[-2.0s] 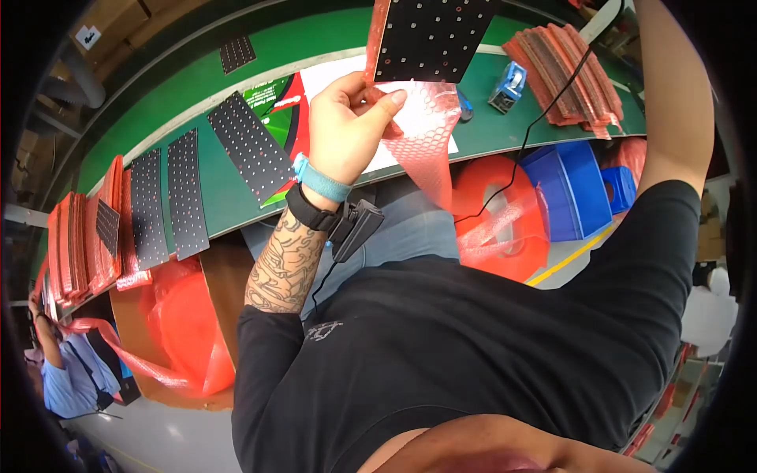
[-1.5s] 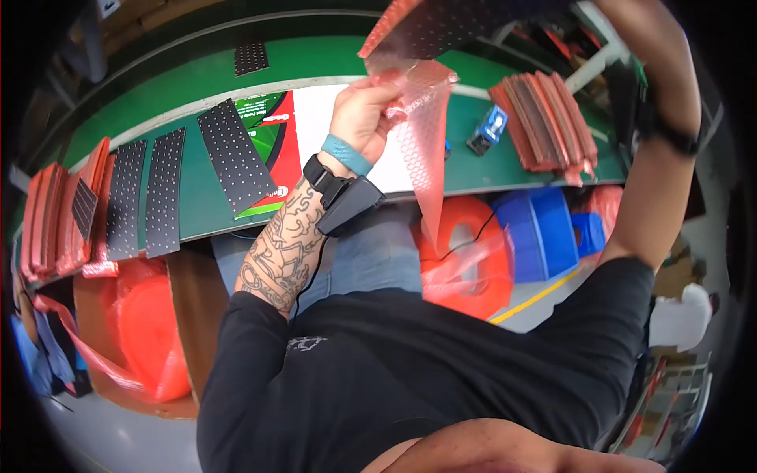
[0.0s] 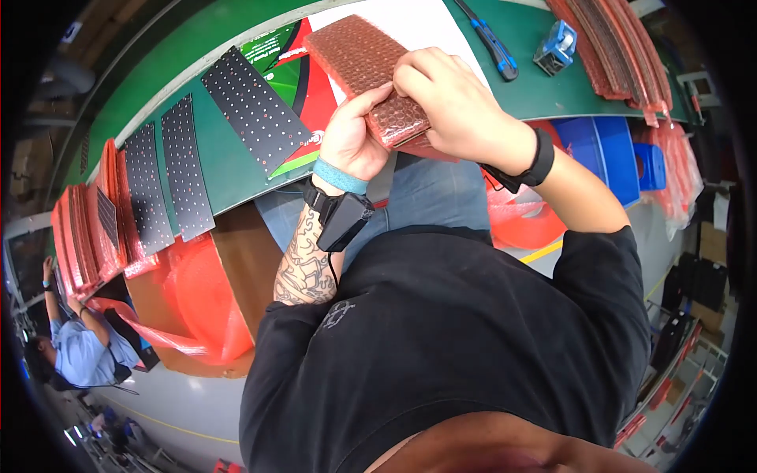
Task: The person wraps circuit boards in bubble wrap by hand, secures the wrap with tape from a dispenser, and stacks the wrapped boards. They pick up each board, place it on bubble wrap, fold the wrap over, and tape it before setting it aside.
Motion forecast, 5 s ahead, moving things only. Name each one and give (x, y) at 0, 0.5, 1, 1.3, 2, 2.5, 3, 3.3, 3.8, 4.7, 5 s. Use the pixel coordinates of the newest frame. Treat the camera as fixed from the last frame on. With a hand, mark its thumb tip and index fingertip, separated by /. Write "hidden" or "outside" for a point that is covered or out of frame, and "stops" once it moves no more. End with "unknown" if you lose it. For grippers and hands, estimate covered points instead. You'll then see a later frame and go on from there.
stack of boards in pink bubble wrap: (369, 77) (380, 87) (368, 93) (366, 96) (351, 87) (361, 84) (357, 83) (366, 82) (364, 87) (358, 94) (365, 78)
black circuit board: hidden hidden hidden hidden outside outside (378, 41) (366, 76) (362, 83) (372, 89) (374, 72)
pink bubble wrap strip: (423, 148) (428, 171) (410, 190) (414, 193) (405, 181) (409, 183) (417, 175) (425, 177) (419, 179) stops
left hand: (377, 84)/(397, 73) (383, 107)/(390, 94) (386, 157)/(392, 152) (382, 151)/(387, 144) (370, 154)/(388, 151) (380, 162)/(399, 158) (386, 150)/(406, 146) (388, 159)/(404, 152) (373, 164)/(399, 150) (373, 168)/(396, 165) (387, 167)/(395, 156)
right hand: (432, 108)/(409, 88) (424, 143)/(408, 135) (410, 158)/(396, 154) (416, 177)/(405, 175) outside outside (416, 48)/(410, 44) (393, 88)/(402, 59) (392, 97)/(400, 68) (336, 44)/(326, 28) (349, 20)/(332, 7)

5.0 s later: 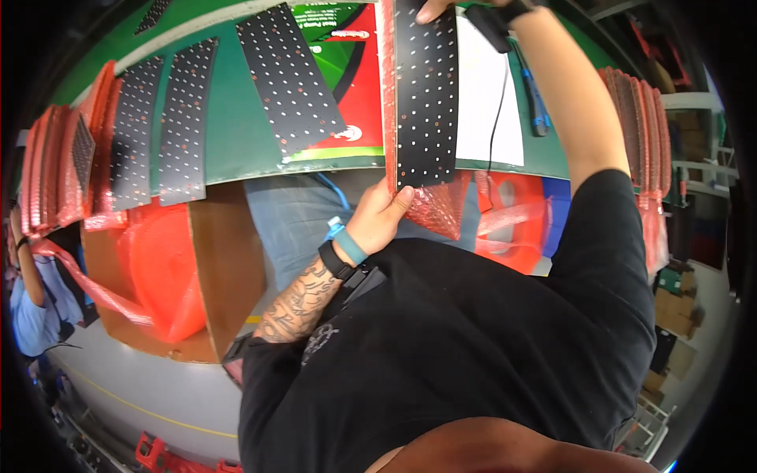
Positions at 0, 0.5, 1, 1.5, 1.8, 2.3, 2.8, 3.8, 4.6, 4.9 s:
stack of boards in pink bubble wrap: (419, 89) (645, 126) (662, 162) (651, 174) (647, 166) (639, 160) (635, 167) (540, 11) (580, 49) (682, 143)
pink bubble wrap strip: (435, 210) (491, 150) (528, 186) (531, 200) (530, 194) (523, 195) (523, 194) (470, 105) (566, 159) (635, 220)
left hand: (411, 185)/(418, 174) (480, 100)/(478, 89) (532, 134)/(527, 115) (544, 162)/(543, 125) (524, 142)/(528, 121) (510, 144)/(518, 116) (504, 148)/(517, 116) (460, 49)/(465, 39) (609, 122)/(595, 111) (678, 216)/(674, 203)

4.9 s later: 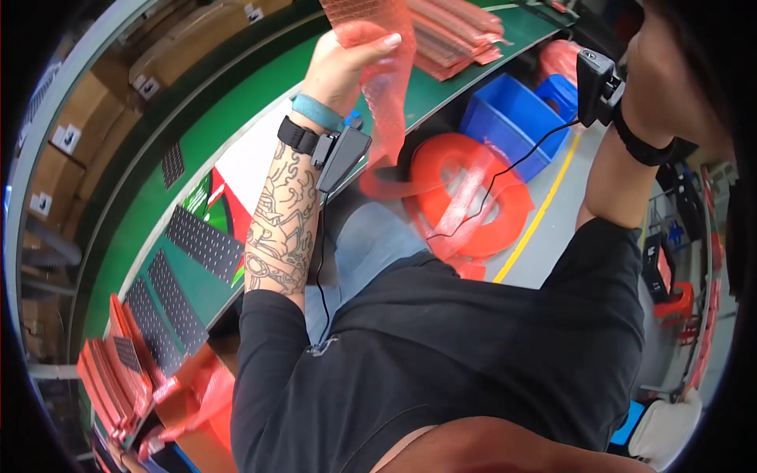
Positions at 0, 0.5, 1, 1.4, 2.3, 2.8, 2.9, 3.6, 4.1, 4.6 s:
stack of boards in pink bubble wrap: (367, 9) (310, 32) (251, 175) (255, 180) (252, 178) (247, 172) stops
black circuit board: (173, 164) (173, 164) (173, 164) (173, 164) (173, 164) (173, 164) (173, 164) (173, 164) (242, 95) (223, 88)
pink bubble wrap strip: (387, 95) (369, 110) (317, 205) (326, 233) (320, 233) (315, 242) (313, 239) (313, 225) (304, 220) (304, 220)
left hand: (397, 43)/(398, 40) (342, 83)/(347, 63) (294, 196)/(295, 177) (311, 226)/(309, 205) (314, 232)/(315, 214) (316, 267)/(316, 256) (313, 264)/(313, 254) (289, 236)/(276, 229) (251, 250)/(234, 242) (237, 279)/(223, 270)

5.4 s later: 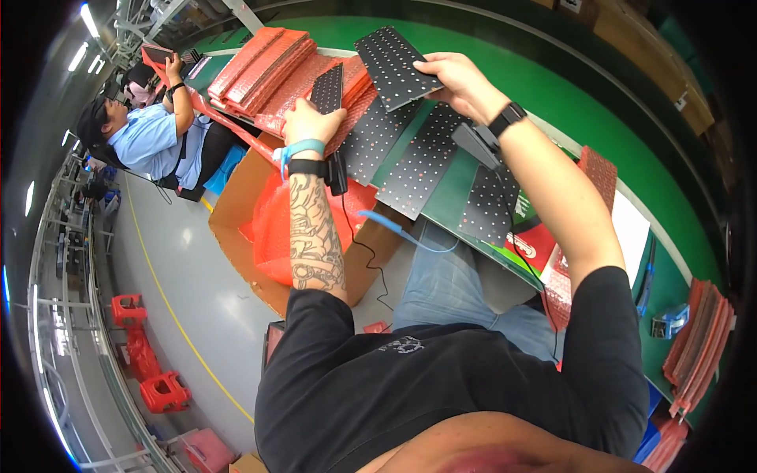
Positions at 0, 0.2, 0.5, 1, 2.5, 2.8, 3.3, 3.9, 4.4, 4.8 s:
black circuit board: (396, 67) (374, 73) (355, 85) (349, 82) (379, 103) stops
black circuit board: (326, 90) (314, 92) (317, 96) (312, 97) hidden hidden hidden hidden hidden hidden
blue and black utility knife: (647, 281) (647, 281) (647, 281) (647, 281) (647, 281) (647, 267) (602, 304) (610, 310) (652, 269) (661, 310)
left hand: (337, 112)/(303, 110) (308, 113)/(285, 115) (309, 120)/(288, 121) (304, 123)/(282, 127) (515, 299)/(522, 292) (552, 285)/(557, 273) (545, 285)/(554, 268) (543, 284)/(555, 263) (540, 299)/(554, 289) (549, 293)/(567, 271)
right hand: (414, 64)/(411, 64) (382, 67)/(380, 69) (361, 83)/(360, 85) (356, 87)/(353, 87) (658, 284)/(664, 280) (641, 271)/(651, 272) (604, 311)/(610, 303) (609, 315)/(614, 312) (649, 272)/(656, 270) (647, 317)/(647, 315)

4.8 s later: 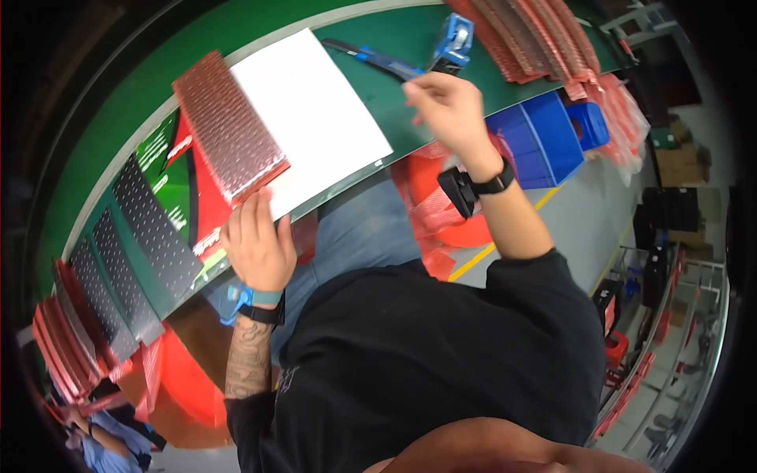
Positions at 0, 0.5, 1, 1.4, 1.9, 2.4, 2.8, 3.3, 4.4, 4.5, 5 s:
blue tape dispenser: (452, 45) (458, 43) (461, 49) (454, 69) (454, 69) (454, 69) (454, 69) (454, 69) (455, 58) (456, 58) (455, 50)
left hand: (285, 218)/(267, 188) (284, 223)/(270, 196) (276, 212)/(266, 192) (281, 223)/(269, 193) (395, 222)/(365, 184) (431, 239)/(406, 223) (369, 229)/(351, 209) (285, 222)/(269, 196) (278, 222)/(269, 204) (288, 220)/(280, 202) (464, 93)/(455, 38)
right hand: (413, 84)/(416, 80) (443, 57)/(457, 60) (451, 74)/(474, 78) (359, 168)/(364, 149) (335, 69)/(332, 78) (424, 27)/(417, 37) (362, 95)/(356, 90) (307, 174)/(307, 160) (465, 55)/(470, 69) (466, 56)/(473, 69) (469, 41)/(473, 48)

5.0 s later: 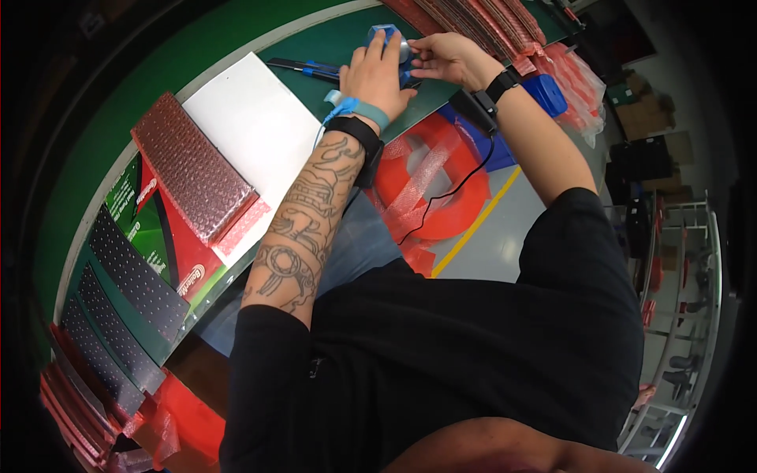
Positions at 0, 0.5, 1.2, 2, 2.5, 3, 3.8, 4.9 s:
stack of boards in pink bubble wrap: (193, 168) (193, 168) (193, 168) (193, 168) (193, 168) (193, 168) (200, 192) (195, 185)
blue tape dispenser: (390, 52) (402, 57) (405, 55) (401, 57) (394, 68) stops
left hand: (407, 92)/(390, 40) (411, 88)/(401, 37) (418, 101)/(433, 55) (402, 88)/(428, 74) (395, 162)/(395, 130) (276, 243)/(243, 222) (258, 261)/(248, 247) (257, 260)/(244, 246)
right hand: (404, 40)/(409, 46) (435, 75)/(435, 81) (423, 93)/(428, 107) (417, 93)/(421, 107) (426, 131)/(434, 140) (278, 206)/(296, 195) (198, 217)/(182, 197) (241, 223)/(205, 201)

